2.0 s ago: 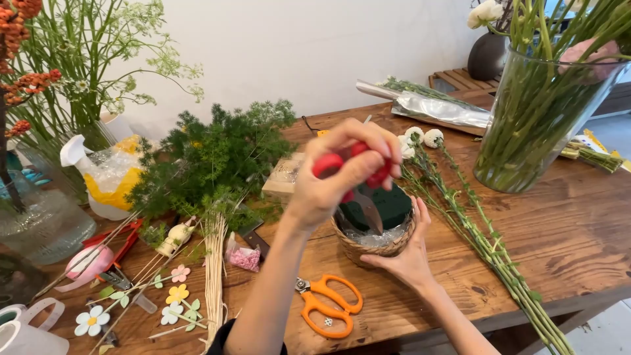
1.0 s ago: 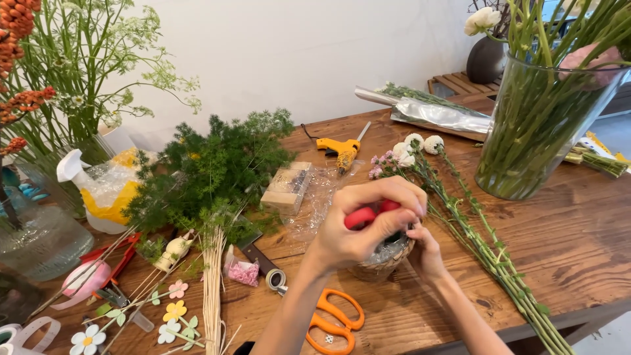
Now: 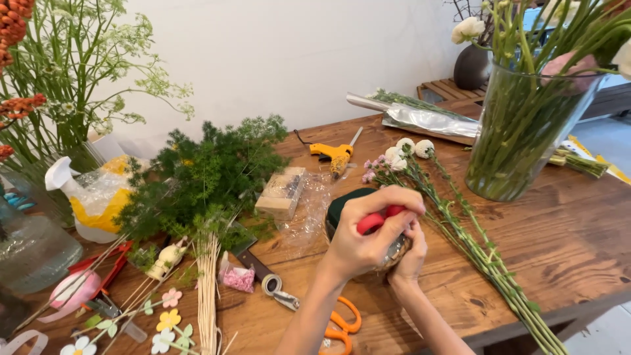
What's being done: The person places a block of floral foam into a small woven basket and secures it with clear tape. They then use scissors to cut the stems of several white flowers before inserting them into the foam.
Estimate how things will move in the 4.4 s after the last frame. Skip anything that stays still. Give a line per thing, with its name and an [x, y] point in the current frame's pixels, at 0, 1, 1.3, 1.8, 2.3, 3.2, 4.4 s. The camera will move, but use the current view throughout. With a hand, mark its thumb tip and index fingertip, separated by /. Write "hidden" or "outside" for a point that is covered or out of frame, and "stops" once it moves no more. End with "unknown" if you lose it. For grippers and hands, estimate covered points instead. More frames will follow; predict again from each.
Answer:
red-handled scissors: [381, 221] [407, 216] [435, 213] [368, 210] [335, 221] [379, 225] [228, 283]
small woven basket: [380, 258] [346, 243] [346, 250] [375, 264] [370, 262] [366, 255] [351, 267]
dark green floral foam block: [350, 207] [349, 211] [359, 214] [383, 227] [374, 224] [350, 210] [346, 225]
left hand: [408, 214]/[420, 213] [431, 201]/[442, 200] [462, 199]/[473, 200] [380, 185]/[391, 180] [350, 196]/[364, 186] [408, 222]/[418, 215] [324, 250]/[303, 204]
right hand: [406, 230]/[404, 210] [412, 229]/[408, 205] [409, 244]/[409, 225] [405, 240]/[418, 218] [407, 219]/[396, 206] [396, 250]/[404, 210] [348, 256]/[415, 205]

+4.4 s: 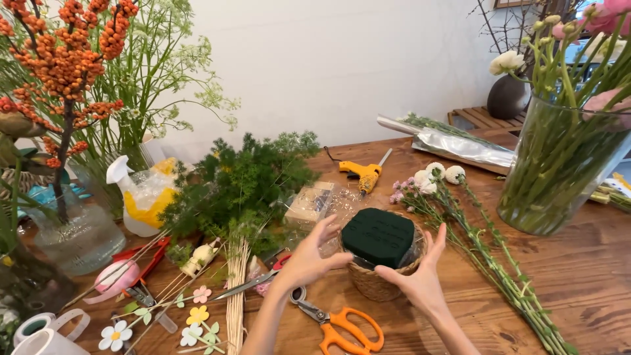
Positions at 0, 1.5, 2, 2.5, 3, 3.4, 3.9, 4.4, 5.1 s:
small woven basket: [381, 276] [384, 278] [388, 282] [386, 286] [386, 288] [388, 299] [391, 304] [389, 296] [383, 298]
dark green floral foam block: [379, 236] [384, 239] [387, 240] [384, 243] [386, 246] [390, 257] [393, 262] [387, 252] [386, 254]
left hand: [356, 256]/[337, 213] [366, 267]/[356, 203] [378, 269]/[359, 201] [324, 259]/[325, 239] [347, 272]/[333, 240] [340, 282]/[337, 263] [340, 254]/[337, 237] [356, 259]/[331, 224] [365, 276]/[346, 218]
right hand: [379, 265]/[447, 224] [391, 268]/[419, 199] [399, 264]/[416, 203] [469, 235]/[438, 222] [408, 273]/[418, 227] [428, 263]/[410, 231] [431, 262]/[410, 234] [432, 252]/[410, 232] [396, 282]/[419, 215]

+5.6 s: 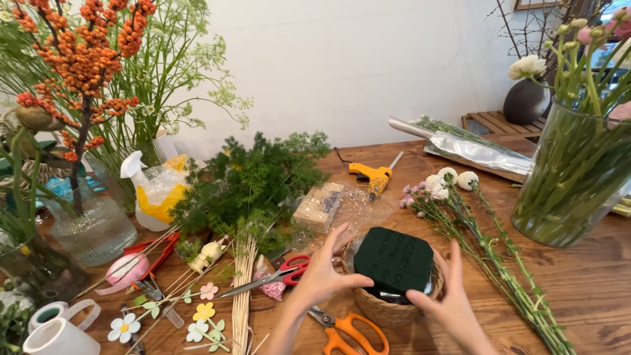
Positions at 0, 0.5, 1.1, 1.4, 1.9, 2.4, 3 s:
small woven basket: [391, 307] [400, 309] [401, 304] [404, 304] [398, 303] [401, 294] [402, 282]
dark green floral foam block: [393, 259] [404, 263] [401, 259] [404, 260] [401, 262] [404, 259] [406, 242]
left hand: [374, 280]/[347, 222] [370, 291]/[353, 262] [394, 311]/[364, 303] [373, 299]/[372, 296] [397, 328]/[406, 322] [413, 319]/[425, 304] [340, 264]/[333, 215]
right hand: [407, 289]/[458, 238] [444, 275]/[456, 247] [414, 286]/[444, 241] [459, 288]/[460, 277] [427, 312]/[436, 293] [428, 311]/[429, 299] [412, 295]/[415, 276]

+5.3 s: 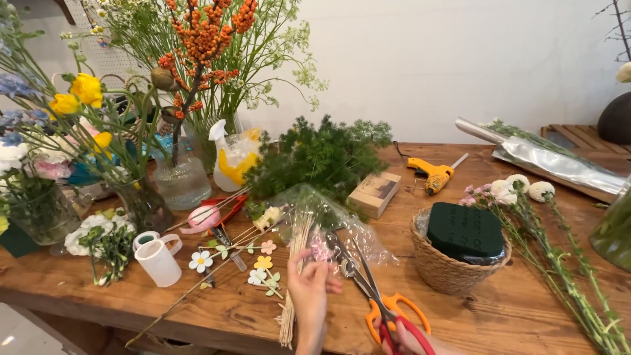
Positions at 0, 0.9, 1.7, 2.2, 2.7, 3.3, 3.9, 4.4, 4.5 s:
red-handled scissors: [383, 311] [374, 309] [361, 301] [350, 291] [352, 273] stops
clear cellophane sheet: [330, 232] [341, 267] [380, 239] stops
small piece of clear cellophane: hidden hidden [308, 336] [283, 346] [215, 335] [413, 312] [446, 310] [488, 286] [485, 285]
left hand: [326, 267]/[314, 250] [329, 302]/[301, 264] [313, 353]/[309, 304] [277, 340]/[292, 323] [207, 320]/[218, 327] [396, 292]/[409, 288] [452, 298]/[449, 278] [479, 302]/[487, 258] [474, 290]/[485, 268]
right hand: [398, 319]/[376, 325] [380, 302]/[365, 326] [357, 281]/[366, 322] [342, 281]/[347, 306] [349, 286]/[352, 276] [411, 317]/[416, 275] [462, 308]/[459, 305] [485, 283]/[482, 278] [486, 283]/[488, 274]

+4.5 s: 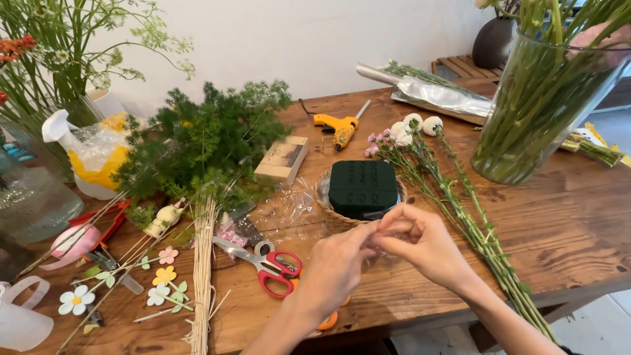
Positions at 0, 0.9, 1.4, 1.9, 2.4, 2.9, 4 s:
small piece of clear cellophane: [376, 245] [372, 222] [374, 228] [363, 223] [363, 217] [360, 215] [369, 209]
left hand: [368, 251]/[375, 226] [349, 212]/[364, 211] [342, 227]/[357, 229] [355, 238]/[351, 227] [340, 211]/[353, 216] [350, 225]/[359, 213] [345, 215]/[359, 216]
right hand: [375, 243]/[376, 234] [384, 236]/[383, 224] [380, 238]/[381, 228] [373, 227]/[374, 229] [368, 237]/[373, 216] [372, 226]/[372, 219] [372, 218]/[378, 206]

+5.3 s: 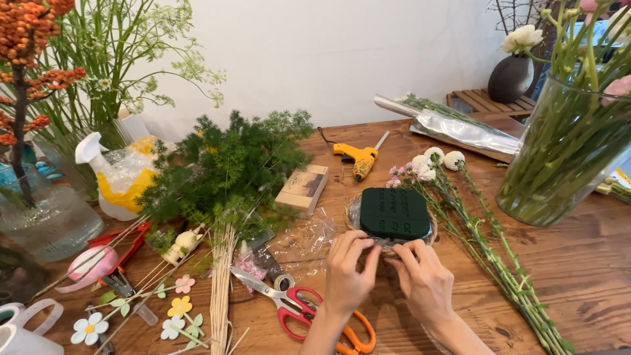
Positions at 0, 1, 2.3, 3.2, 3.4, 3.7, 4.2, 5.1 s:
small woven basket: [388, 249] [387, 251] [394, 253] [396, 260] [394, 264] [398, 271] [397, 265] [396, 266]
dark green floral foam block: [393, 212] [387, 214] [395, 216] [399, 221] stops
left hand: [379, 248]/[373, 246] [384, 256]/[376, 258] [375, 261]/[385, 262] [384, 266]/[384, 259] [365, 265]/[376, 269] [364, 258]/[369, 257] [389, 269]/[380, 264] [326, 229]/[328, 214]
right hand: [393, 254]/[396, 250] [406, 265]/[405, 248] [394, 259]/[398, 262] [399, 268]/[405, 262] [395, 271]/[399, 270] [415, 277]/[440, 242] [402, 285]/[411, 269] [478, 243]/[471, 226]

